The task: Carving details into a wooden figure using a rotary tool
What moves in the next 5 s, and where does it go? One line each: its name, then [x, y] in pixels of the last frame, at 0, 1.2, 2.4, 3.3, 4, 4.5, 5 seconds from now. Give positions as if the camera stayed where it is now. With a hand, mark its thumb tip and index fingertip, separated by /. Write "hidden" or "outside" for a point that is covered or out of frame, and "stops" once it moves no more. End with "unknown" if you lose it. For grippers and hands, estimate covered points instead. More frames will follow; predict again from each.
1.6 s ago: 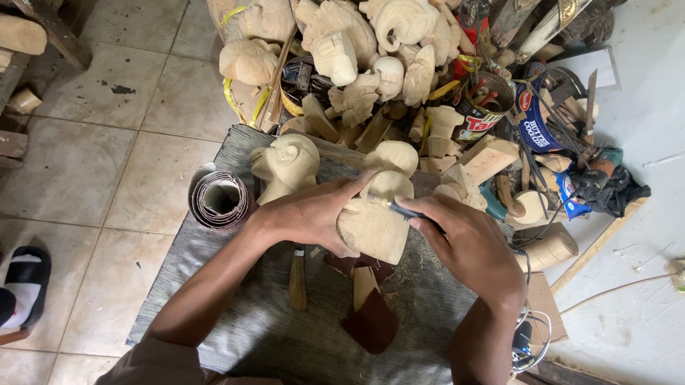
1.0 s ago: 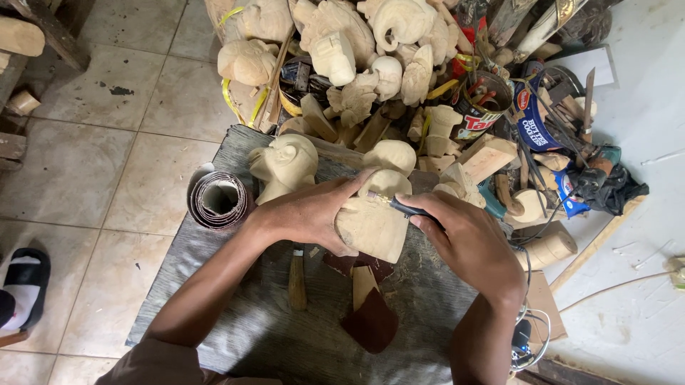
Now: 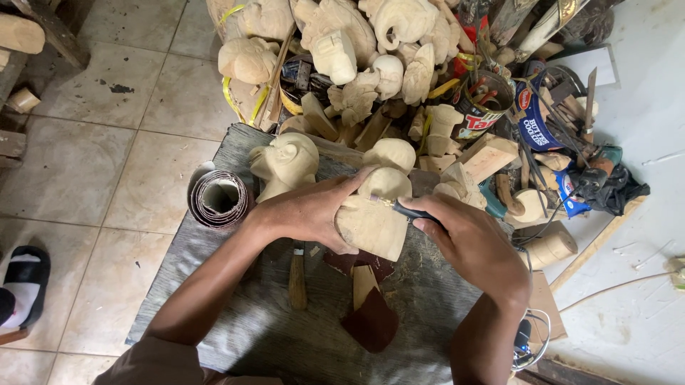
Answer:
pale carved wooden figure with block body: [377, 205] [383, 206] [381, 199] [390, 195] stops
black corded rotary tool: [422, 216] [429, 196] [440, 197] [436, 201] stops
left hand: [361, 262]/[383, 158] [359, 263]/[383, 163] [361, 245]/[379, 155] [371, 253]/[389, 165] stops
right hand: [416, 217]/[401, 203] [425, 201]/[410, 182] [439, 201]/[427, 172] [432, 205]/[419, 181] stops

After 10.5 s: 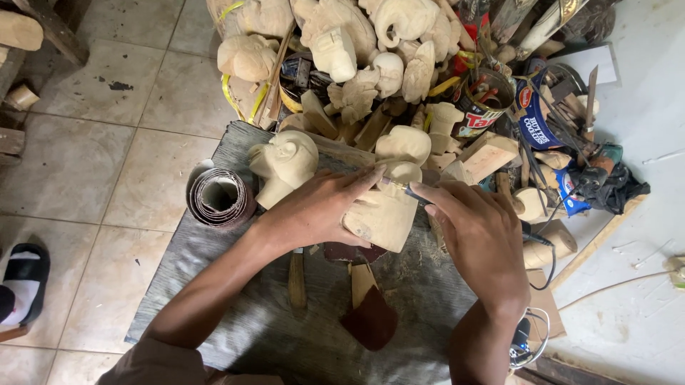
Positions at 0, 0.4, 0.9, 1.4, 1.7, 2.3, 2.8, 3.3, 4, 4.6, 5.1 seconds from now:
black corded rotary tool: [433, 200] [437, 195] [437, 198] [434, 197] [430, 199] [455, 190] [457, 193] [426, 202] [423, 211] [425, 205] [426, 199]
right hand: [431, 207]/[413, 181] [435, 204]/[415, 173] [436, 208]/[415, 182] [431, 205]/[414, 182] [426, 211]/[405, 186] [447, 201]/[436, 174] [454, 206]/[449, 179] [420, 211]/[409, 184] [419, 220]/[405, 193] [422, 215]/[408, 187] [423, 208]/[410, 185]

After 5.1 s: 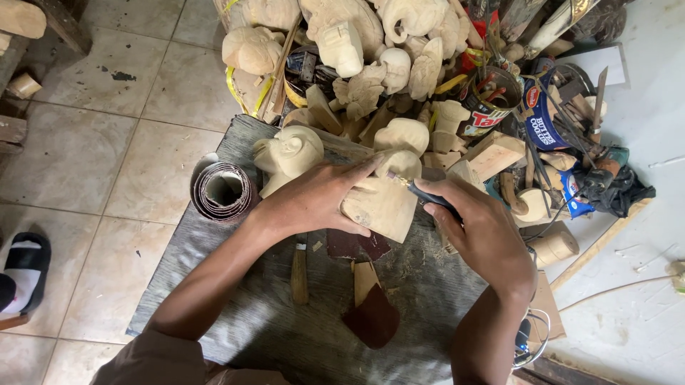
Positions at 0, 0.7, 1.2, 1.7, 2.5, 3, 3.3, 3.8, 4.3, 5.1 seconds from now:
black corded rotary tool: [433, 199] [435, 196] [436, 201] [454, 187] [439, 203] [437, 204] [441, 201] [458, 192] [444, 205] [434, 213]
left hand: [365, 239]/[390, 149] [363, 235]/[384, 149] [365, 235]/[384, 147] [357, 215]/[411, 148] [366, 229]/[393, 156] [365, 234]/[390, 156] stops
right hand: [430, 208]/[418, 185] [426, 203]/[414, 185] [426, 219]/[412, 178] [449, 202]/[449, 164] [430, 213]/[419, 185] [431, 214]/[417, 184] [436, 209]/[424, 180] [451, 202]/[440, 170] [438, 213]/[425, 183] [433, 224]/[413, 192]

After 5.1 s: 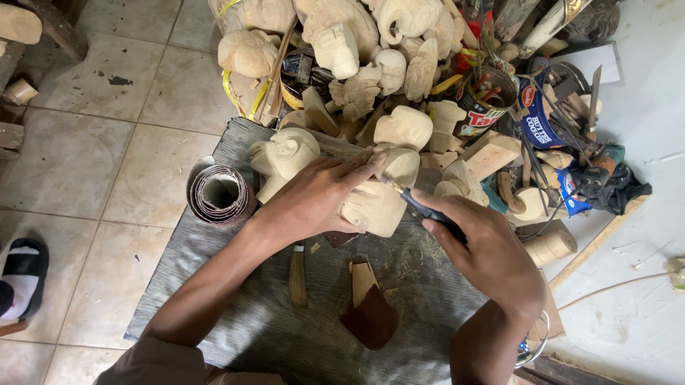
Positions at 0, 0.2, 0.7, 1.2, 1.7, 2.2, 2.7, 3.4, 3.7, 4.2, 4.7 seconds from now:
pale carved wooden figure with block body: [387, 175] [388, 175] [389, 176] [392, 179] [389, 176] [391, 179] [391, 179] [389, 177] [387, 176] [377, 162] [376, 167]
black corded rotary tool: [429, 212] [429, 209] [431, 206] [454, 193] [427, 215] [453, 194] [449, 198] [428, 212] [424, 215] [443, 191] [425, 186]
left hand: [363, 236]/[389, 155] [367, 232]/[392, 151] [356, 221]/[392, 156] [362, 237]/[393, 158] [356, 217]/[395, 156] [361, 233]/[395, 158] [362, 232]/[397, 158] [347, 204]/[401, 154] [343, 200]/[404, 150] [355, 214]/[379, 134] [356, 219]/[378, 139]
right hand: [429, 223]/[408, 192] [427, 217]/[411, 184] [429, 219]/[412, 188] [448, 199]/[437, 167] [428, 227]/[410, 195] [448, 204]/[439, 174] [442, 206]/[431, 176] [427, 224]/[409, 192] [423, 226]/[406, 195] [442, 210]/[436, 178] [418, 201]/[414, 171]

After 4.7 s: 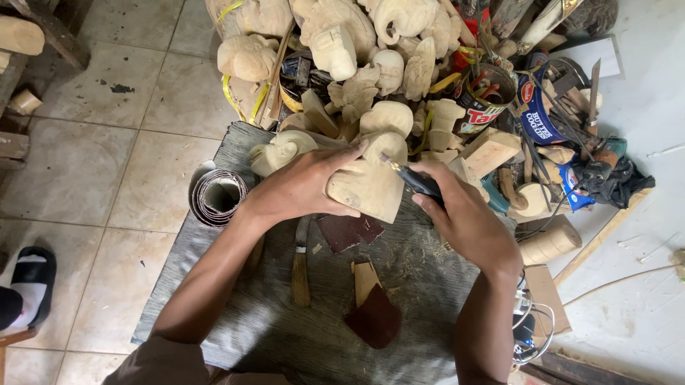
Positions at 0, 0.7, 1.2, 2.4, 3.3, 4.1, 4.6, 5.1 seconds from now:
right hand: [417, 199]/[412, 169] [420, 192]/[411, 170] [426, 190]/[419, 164] [418, 196]/[407, 172] [416, 199]/[400, 177] [418, 199]/[408, 182] [420, 196]/[411, 171] [416, 191]/[406, 174]

